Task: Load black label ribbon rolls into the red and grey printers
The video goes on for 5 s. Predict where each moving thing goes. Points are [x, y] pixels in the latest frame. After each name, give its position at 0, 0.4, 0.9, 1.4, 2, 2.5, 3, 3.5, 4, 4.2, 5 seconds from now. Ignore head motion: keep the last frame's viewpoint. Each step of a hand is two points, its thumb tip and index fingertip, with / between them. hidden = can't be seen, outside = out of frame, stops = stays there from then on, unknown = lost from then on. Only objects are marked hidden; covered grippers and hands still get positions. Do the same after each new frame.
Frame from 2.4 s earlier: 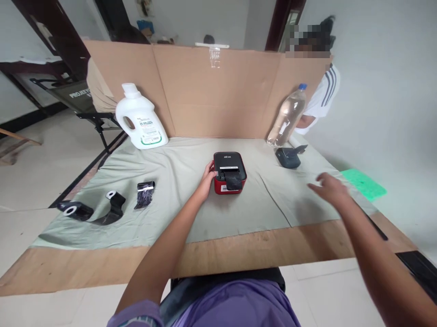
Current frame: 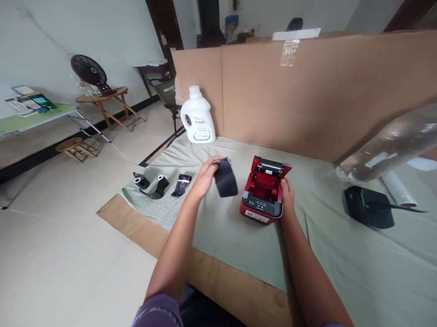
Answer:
black ribbon roll with long matte tail: [225, 175] [163, 178] [167, 186] stops
black ribbon roll with glossy curled tail: [160, 186] [159, 186] [158, 185] [156, 184] [158, 184] [242, 183] [262, 196] [262, 205] stops
left hand: [219, 165]/[224, 163] [168, 166]/[164, 165] [175, 172]/[169, 170] [161, 181]/[160, 176] [162, 183]/[160, 177] [240, 176]/[238, 166] [262, 203]/[261, 183] [257, 220]/[260, 215] [253, 220]/[257, 219] [252, 220]/[257, 220] [240, 198]/[248, 191]
right hand: [282, 179]/[278, 177] [280, 178]/[278, 178] [280, 178]/[278, 177] [280, 178]/[278, 177] [280, 178]/[278, 179] [291, 175]/[288, 167] [273, 189]/[263, 181] [269, 191]/[261, 185] [291, 168]/[288, 166] [282, 185]/[279, 185] [279, 201]/[283, 197]

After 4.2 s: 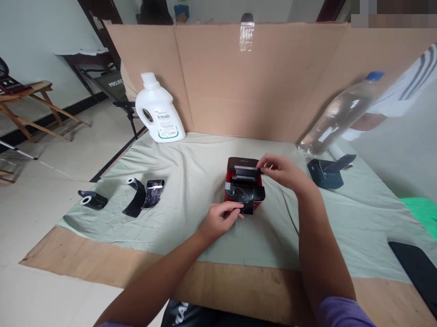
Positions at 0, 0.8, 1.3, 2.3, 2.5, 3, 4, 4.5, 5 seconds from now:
red label printer with black lid: [244, 182] [243, 183] [244, 183] [163, 143] [162, 148] stops
small dark grey printer: [325, 174] [325, 174] [325, 174] [325, 174] [325, 174] [325, 174] [250, 174] [243, 179] [240, 180]
black ribbon roll with glossy curled tail: [244, 196] [245, 195] [245, 195] [156, 149] [154, 153] stops
black ribbon roll with white core: [342, 163] [342, 163] [342, 163] hidden hidden hidden [260, 172] [247, 176] [243, 181]
left hand: [240, 209]/[244, 208] [223, 191]/[230, 181] [225, 188]/[231, 182] [149, 145]/[153, 135] [147, 148]/[151, 140] [212, 189]/[217, 181] [246, 242]/[254, 229] [243, 257]/[264, 249] [240, 257]/[247, 257]
right hand: [261, 168]/[258, 169] [260, 184]/[263, 180] [259, 184]/[261, 182] unknown

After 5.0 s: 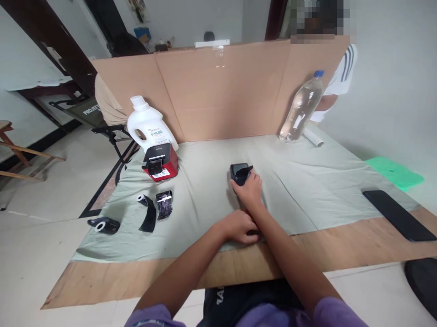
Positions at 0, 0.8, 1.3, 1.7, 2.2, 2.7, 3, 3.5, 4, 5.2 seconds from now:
left hand: [258, 235]/[263, 234] [237, 193]/[235, 177] [237, 193]/[234, 177] [229, 178]/[230, 171] [230, 177]/[230, 178] [231, 177]/[229, 177] [232, 176]/[229, 178] [231, 173]/[230, 173] [231, 163]/[232, 162] [237, 173]/[240, 168]
right hand: [234, 181]/[251, 172] [242, 191]/[249, 173] [246, 185]/[249, 173] stops

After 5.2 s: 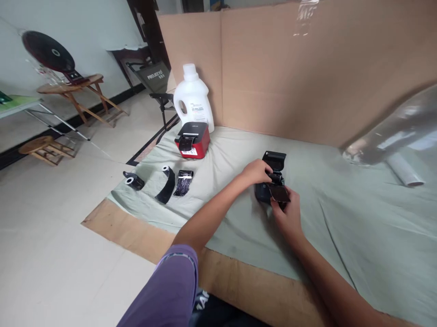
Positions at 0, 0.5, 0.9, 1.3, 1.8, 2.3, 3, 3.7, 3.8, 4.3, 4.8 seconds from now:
black ribbon roll with long matte tail: [167, 183] [167, 183] [167, 183] [167, 183] [168, 184] [249, 198] [272, 191] [270, 196] [271, 197] stops
black ribbon roll with white core: [277, 185] [245, 172] [123, 183] [147, 184] [150, 185] stops
left hand: [269, 180]/[274, 175] [246, 166]/[247, 158] [121, 162]/[125, 163] [158, 170]/[155, 169] [165, 172]/[169, 170] [245, 182]/[250, 179] [273, 212]/[266, 187] [272, 212]/[275, 204] [273, 213]/[277, 210] stops
right hand: [273, 199]/[281, 187] [273, 197]/[282, 187] [273, 198]/[281, 187] [272, 197]/[282, 187] [274, 197]/[284, 186] [259, 181]/[252, 177] [277, 176]/[272, 171] [277, 166]/[282, 157] [279, 165]/[280, 156] [279, 180]/[273, 173] [274, 179]/[271, 170]

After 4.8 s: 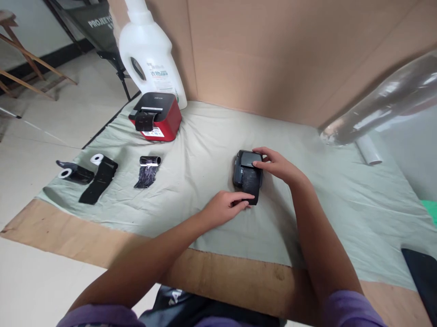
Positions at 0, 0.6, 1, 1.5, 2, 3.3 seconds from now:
left hand: [247, 203]/[254, 199] [239, 152]/[242, 146] [240, 163]/[247, 149] [240, 164]/[247, 149] [241, 164]/[248, 150] [236, 188]/[248, 149]
right hand: [253, 163]/[250, 153] [257, 164]/[255, 151] [257, 166]/[254, 151] [257, 167]/[254, 150] [258, 167]/[254, 149] [260, 163]/[260, 150]

